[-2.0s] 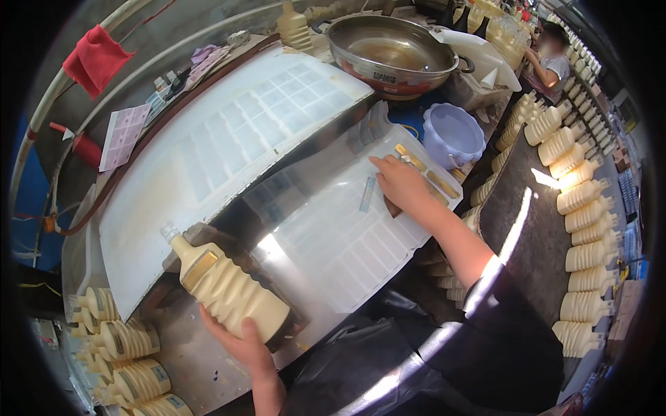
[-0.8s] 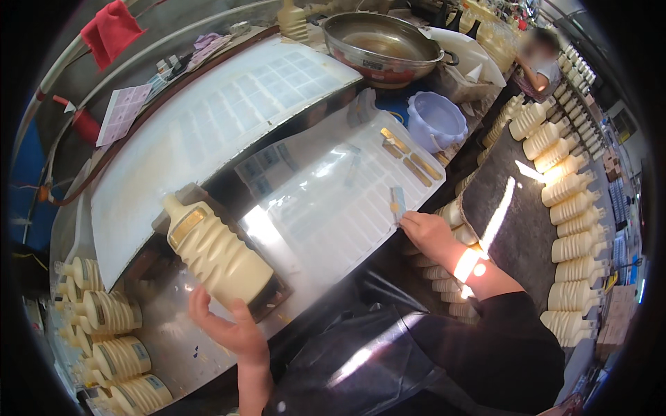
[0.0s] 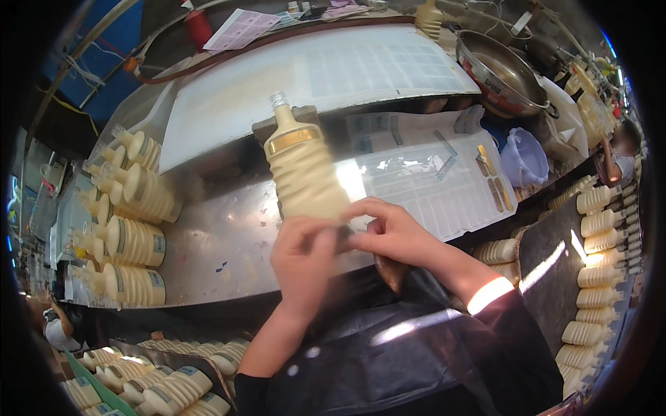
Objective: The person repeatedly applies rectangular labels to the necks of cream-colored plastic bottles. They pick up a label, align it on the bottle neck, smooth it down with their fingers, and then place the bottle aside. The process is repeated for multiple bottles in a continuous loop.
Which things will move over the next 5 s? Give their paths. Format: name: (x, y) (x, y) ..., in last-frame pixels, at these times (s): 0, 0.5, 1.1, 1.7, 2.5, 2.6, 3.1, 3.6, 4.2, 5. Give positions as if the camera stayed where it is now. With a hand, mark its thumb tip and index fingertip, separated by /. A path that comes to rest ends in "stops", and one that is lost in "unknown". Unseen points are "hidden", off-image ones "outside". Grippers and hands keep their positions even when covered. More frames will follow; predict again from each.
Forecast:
brown flat scraper: (390, 271) (370, 247) (382, 228) (370, 244) (371, 245) (371, 245) (360, 244) (363, 244) (365, 245) (373, 245)
blue rectangular label with gold emblem: (343, 238) (318, 221) stops
left hand: (327, 230)/(329, 224) (295, 233)/(294, 238) (287, 228)/(280, 215) (301, 222)/(284, 209) (300, 225)/(282, 207) (300, 225)/(282, 208) (306, 223)/(284, 208) (308, 222)/(286, 209) (305, 220)/(286, 209) (299, 223)/(282, 208)
right hand: (352, 234)/(346, 218) (338, 209)/(348, 214) (350, 194)/(346, 193) (336, 210)/(334, 195) (338, 211)/(335, 192) (338, 211)/(335, 192) (327, 209)/(344, 176) (328, 208)/(344, 179) (329, 211)/(342, 184) (339, 211)/(335, 193)

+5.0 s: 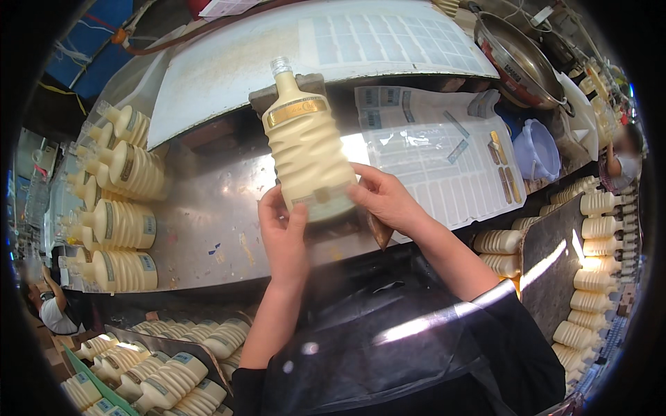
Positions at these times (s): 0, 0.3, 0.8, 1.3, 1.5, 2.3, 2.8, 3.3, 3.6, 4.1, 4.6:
cream ribbed bottle: (308, 153) (308, 153) (305, 153) (309, 152) (306, 153) (321, 146) (313, 150) (303, 155) (302, 153) (307, 155) (312, 145)
brown flat scraper: (380, 230) (381, 188) (344, 173) (355, 175) (357, 175) (381, 204) (395, 221) (379, 255) (372, 239) (378, 239) (329, 186)
blue rectangular label with gold emblem: (322, 198) (323, 197) (322, 199) (324, 197) (323, 197) (353, 191) (332, 194) (313, 203) (315, 202) (320, 203) (326, 200)
left hand: (301, 203)/(283, 185) (301, 201)/(283, 184) (305, 204)/(285, 186) (289, 204)/(282, 184) (292, 199)/(282, 182) (338, 210)/(304, 180) (314, 221)/(285, 184) (302, 225)/(275, 187) (287, 202)/(270, 179) (294, 201)/(278, 179) (301, 201)/(283, 177)
right hand: (346, 190)/(341, 170) (374, 155)/(359, 156) (348, 170)/(350, 144) (363, 167)/(365, 142) (360, 170)/(361, 144) (351, 241)/(331, 233) (377, 180)/(359, 173) (365, 205)/(349, 175) (342, 189)/(337, 176) (342, 194)/(336, 175) (343, 181)/(334, 153)

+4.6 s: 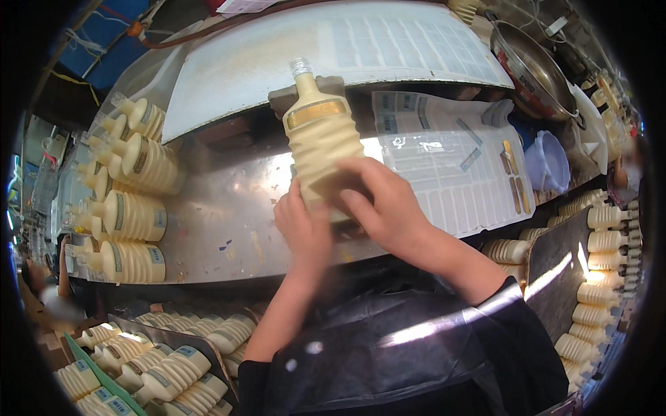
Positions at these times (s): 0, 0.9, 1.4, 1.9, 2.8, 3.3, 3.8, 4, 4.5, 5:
brown flat scraper: (341, 190) hidden hidden (357, 216) (365, 220) (348, 226) (378, 209) (356, 218) (385, 181) (361, 125)
blue rectangular label with gold emblem: (338, 204) (350, 199) (346, 198) (333, 209) (333, 208) (336, 206) (340, 203) (325, 209) (336, 207) (341, 212)
left hand: (313, 204)/(295, 180) (335, 218)/(302, 183) (335, 219)/(301, 183) (316, 201)/(293, 177) (334, 219)/(297, 182) (334, 217)/(308, 182) (311, 198)/(286, 178) (300, 201)/(286, 180) (285, 201)/(280, 180) (274, 118)/(288, 114)
right hand: (355, 186)/(347, 158) (351, 247)/(340, 236) (350, 232)/(346, 220) (363, 203)/(367, 187) (372, 206)/(372, 190) (356, 212)/(354, 199) (385, 193)/(386, 184) (365, 206)/(365, 192) (391, 167)/(389, 155) (366, 114)/(361, 99)

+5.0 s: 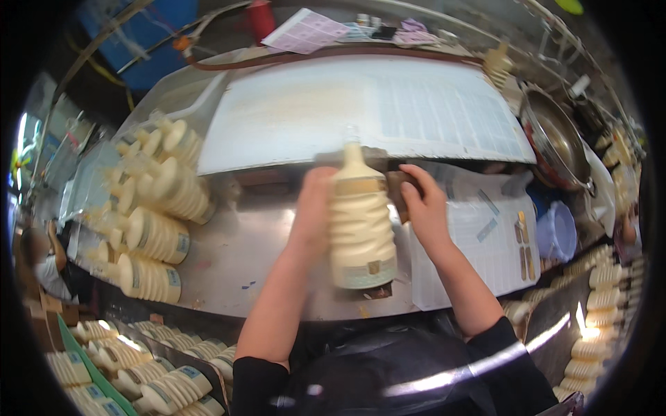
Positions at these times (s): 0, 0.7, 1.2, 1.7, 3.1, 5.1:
cream ribbed bottle: (360, 222) (205, 257) (180, 241) hidden (174, 241) (174, 241)
cream ribbed bottle: hidden hidden hidden (572, 396) (457, 265) (354, 224)
brown flat scraper: (399, 193) (421, 217) (472, 278) hidden (518, 255) (482, 320)
left hand: (320, 174)/(332, 171) (189, 226)/(181, 225) (147, 212)/(129, 214) (211, 126)/(163, 114) (449, 289)/(442, 228) (333, 243)/(309, 205)
right hand: (405, 184)/(402, 168) (434, 202)/(426, 181) (474, 248)/(463, 253) unknown

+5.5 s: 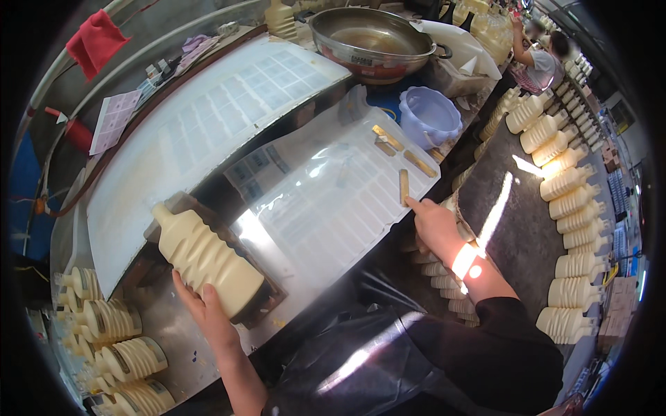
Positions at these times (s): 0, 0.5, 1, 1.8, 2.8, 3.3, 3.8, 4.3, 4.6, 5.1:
cream ribbed bottle: (208, 262) (204, 264) (195, 261) (195, 261) (200, 256) stops
brown flat scraper: (421, 244) (426, 230) (337, 305) (240, 246) (236, 257) (237, 257) (246, 223) (243, 248) (241, 249) (238, 252)
gold strip label: (404, 187) (414, 190) (263, 258) (188, 231) (193, 238) stops
left hand: (207, 285)/(176, 268) (225, 303)/(193, 290) (258, 272)/(263, 259) (176, 245)/(165, 237) (183, 244)/(174, 238) (184, 244)/(175, 240) (181, 247)/(168, 239) (177, 243)/(168, 234) (182, 235)/(171, 231) (176, 239)/(171, 232)
right hand: (420, 213)/(413, 200) (415, 202)/(417, 213) (289, 278)/(287, 280) (200, 226)/(206, 225) (201, 229)/(211, 227) (202, 226)/(211, 226) (203, 210)/(204, 210) (198, 224)/(193, 217) (198, 227)/(193, 219) (193, 228)/(192, 218)

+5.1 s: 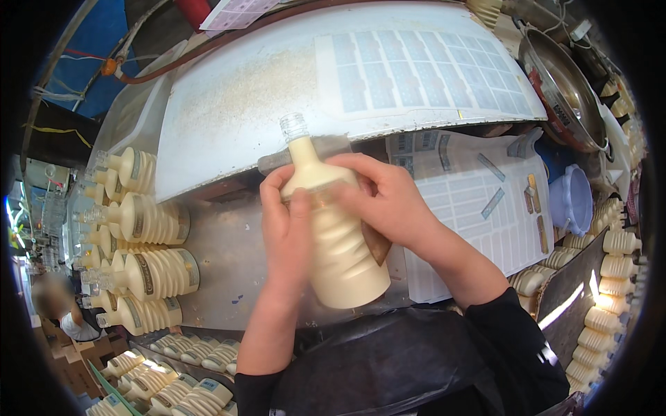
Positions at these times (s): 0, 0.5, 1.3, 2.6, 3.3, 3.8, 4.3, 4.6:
brown flat scraper: (376, 242) (381, 239) (378, 241) (389, 208) (323, 201) (394, 183) (386, 233) (382, 242)
left hand: (303, 188)/(292, 170) (311, 188)/(294, 170) (307, 189)/(294, 170) (300, 186)/(297, 169) (284, 189)/(294, 172) (277, 190)/(300, 172) (294, 192)/(304, 174) (286, 191)/(301, 176)
right hand: (335, 187)/(331, 168) (333, 188)/(330, 164) (339, 185)/(329, 167) (371, 155)/(350, 157) (346, 227)/(325, 213) (385, 152)/(373, 149) (346, 180)/(338, 167) (342, 193)/(348, 165)

